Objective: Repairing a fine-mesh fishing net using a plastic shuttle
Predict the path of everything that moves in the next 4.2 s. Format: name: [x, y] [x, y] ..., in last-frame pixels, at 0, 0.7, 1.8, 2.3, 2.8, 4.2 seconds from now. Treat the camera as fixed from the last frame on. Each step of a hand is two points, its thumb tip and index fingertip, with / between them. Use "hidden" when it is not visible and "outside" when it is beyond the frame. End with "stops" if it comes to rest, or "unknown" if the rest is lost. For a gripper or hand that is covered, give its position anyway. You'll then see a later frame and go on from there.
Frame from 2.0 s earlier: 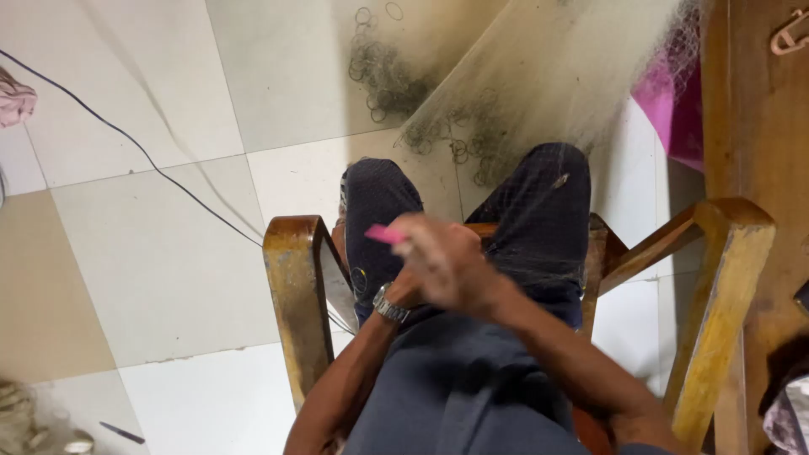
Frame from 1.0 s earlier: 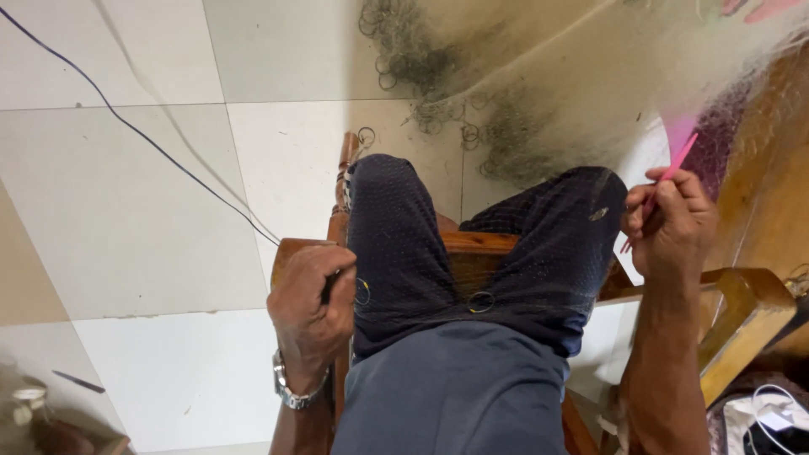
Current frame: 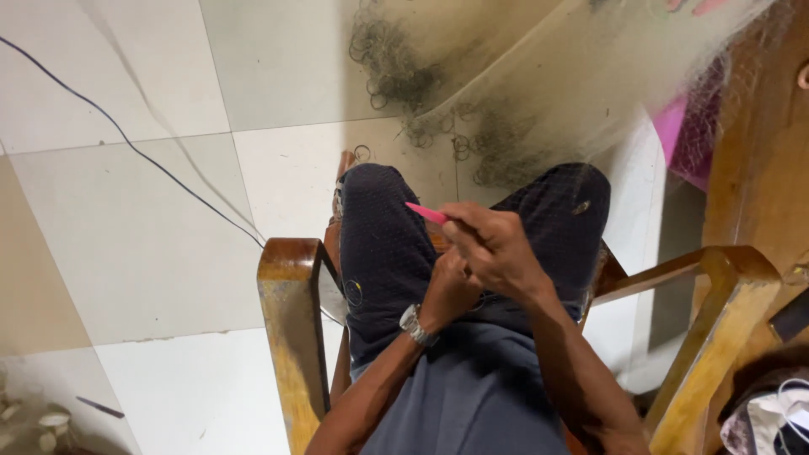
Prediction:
pink plastic netting shuttle: [432, 215] [468, 187] [518, 298] [526, 301] [563, 288] [682, 346]
fine-mesh fishing net: [562, 82] [574, 89] [576, 104] [602, 116] [603, 114] [543, 92]
left hand: [488, 270]/[488, 258] [502, 270]/[500, 244] [504, 275]/[492, 293] [512, 277]/[497, 300] [506, 278]/[494, 301] [485, 246]/[491, 251]
right hand: [451, 222]/[436, 212] [483, 202]/[471, 198] [526, 310]/[515, 295] [529, 317]/[527, 299] [555, 304]/[557, 300] [665, 377]/[649, 343]

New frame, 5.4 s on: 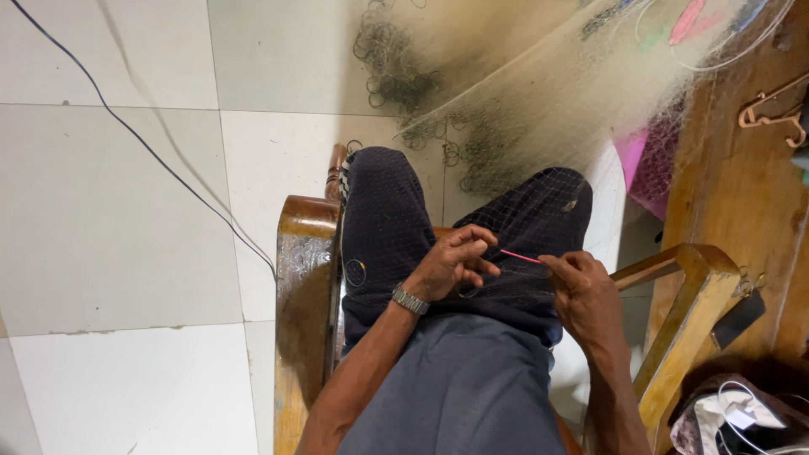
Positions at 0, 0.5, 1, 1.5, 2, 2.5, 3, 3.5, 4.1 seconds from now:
pink plastic netting shuttle: [525, 258] [504, 260] [464, 268] [285, 379] [264, 358] [255, 346] [256, 360] [268, 381] [502, 283]
fine-mesh fishing net: [556, 86] [561, 84] [566, 88] [563, 100] [552, 98] [561, 102] [564, 107] [568, 107] [578, 114]
left hand: [486, 246]/[494, 242] [484, 244]/[499, 251] [463, 227]/[501, 247] [479, 271]/[483, 258] [484, 275]/[485, 261] [489, 274]/[485, 263] [487, 265]/[480, 265] [488, 265]/[475, 263] [490, 267]/[477, 258]
right hand: [553, 274]/[540, 261] [535, 270]/[520, 261] [484, 267]/[483, 262] [328, 345]/[309, 347] [298, 337]/[287, 332] [285, 330]/[282, 326] [297, 340]/[288, 337] [309, 345]/[296, 345] [507, 299]/[506, 290]

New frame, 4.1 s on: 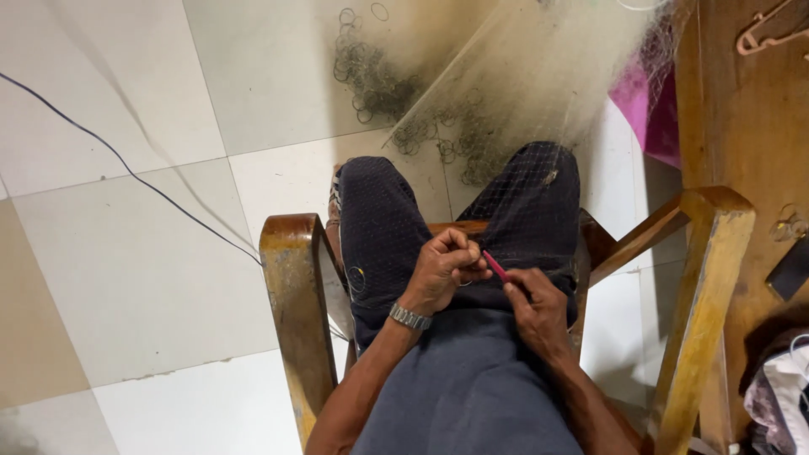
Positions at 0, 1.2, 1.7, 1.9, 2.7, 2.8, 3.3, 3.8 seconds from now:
pink plastic netting shuttle: [497, 268] [490, 263] [486, 248] [487, 242] [501, 236] [494, 244] [484, 279] [390, 392]
right hand: [505, 283]/[501, 274] [495, 278]/[492, 268] [492, 264]/[491, 255] [487, 255]/[486, 246] [519, 240]/[507, 234] [515, 250]/[504, 237] [509, 270]/[499, 278] [430, 363]/[401, 369]

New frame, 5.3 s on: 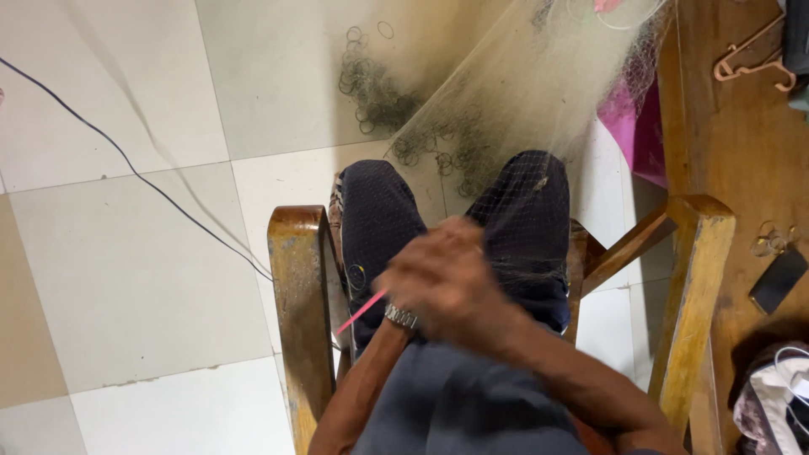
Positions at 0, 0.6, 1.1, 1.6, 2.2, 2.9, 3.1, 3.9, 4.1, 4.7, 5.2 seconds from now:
pink plastic netting shuttle: [364, 308] [519, 238] [507, 241] [449, 273] [387, 389] [526, 380] [630, 383] [757, 263] [734, 243] [306, 329] [514, 241]
fine-mesh fishing net: [528, 88] [533, 87] [532, 85] [534, 84] [537, 86] [545, 88] [550, 89] [542, 70] [523, 68] [515, 66] [500, 71]
left hand: [469, 251]/[467, 244] [471, 250]/[474, 244] [472, 255]/[476, 246] [475, 251]/[478, 243] [471, 264]/[474, 247] [473, 240]/[468, 242] [476, 238]/[474, 241] [467, 238]/[482, 229] [465, 242]/[477, 235] [480, 244]/[477, 253] [469, 232]/[473, 236]
right hand: [396, 284]/[383, 283] [540, 238]/[522, 235] [515, 241]/[504, 240] [477, 267]/[472, 251] [418, 350]/[398, 354] [511, 392]/[503, 391] [610, 406]/[597, 395] [707, 285]/[700, 268] [702, 261]/[697, 240] [346, 310]/[328, 309] [538, 254]/[529, 244]

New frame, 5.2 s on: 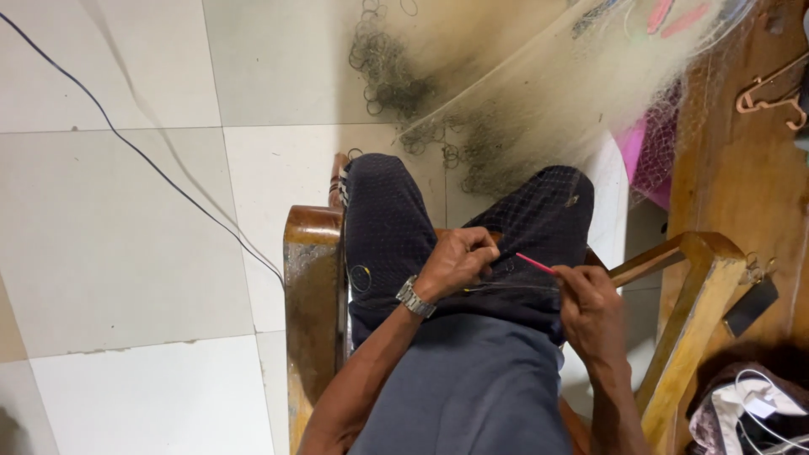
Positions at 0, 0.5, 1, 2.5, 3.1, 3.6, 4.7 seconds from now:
pink plastic netting shuttle: [537, 264] [536, 275] [519, 267] [353, 368] [360, 380] [351, 378] [369, 378]
left hand: [495, 252]/[497, 256] [496, 248]/[499, 254] [497, 249]/[500, 255] [496, 262]/[490, 260] [493, 240]/[493, 250] [498, 244]/[497, 250] [492, 254]/[504, 240]
right hand: [561, 281]/[552, 270] [555, 287]/[551, 282] [539, 274]/[533, 269] [393, 344]/[377, 344] [402, 349]/[386, 351] [398, 351]/[375, 349] [408, 356]/[395, 354]

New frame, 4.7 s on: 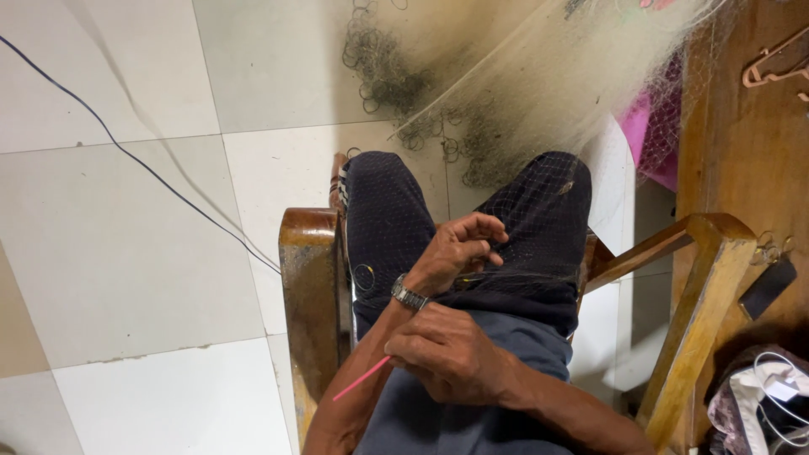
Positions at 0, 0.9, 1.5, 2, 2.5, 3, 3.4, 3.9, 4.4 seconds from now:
pink plastic netting shuttle: [364, 377] [329, 346] [378, 301] [420, 195] [363, 244] [339, 271] [333, 272] [526, 228] [538, 245]
fine-mesh fishing net: [544, 82] [550, 84] [560, 86] [589, 81] [569, 94] [572, 95] [580, 96] [572, 92] [580, 94]
left hand: [489, 247]/[501, 232] [495, 260]/[500, 235] [498, 257]/[503, 231] [427, 183]/[420, 180] [496, 262]/[494, 233] [496, 259]/[491, 234] [495, 255]/[492, 235] [493, 252]/[483, 240] [500, 252]/[490, 239]
right hand: [402, 353]/[390, 351] [367, 320]/[358, 319] [403, 286]/[383, 279] [459, 189]/[451, 182] [405, 235]/[388, 227] [381, 260]/[366, 257] [376, 260]/[360, 258] [552, 231]/[542, 225] [552, 242]/[543, 241]

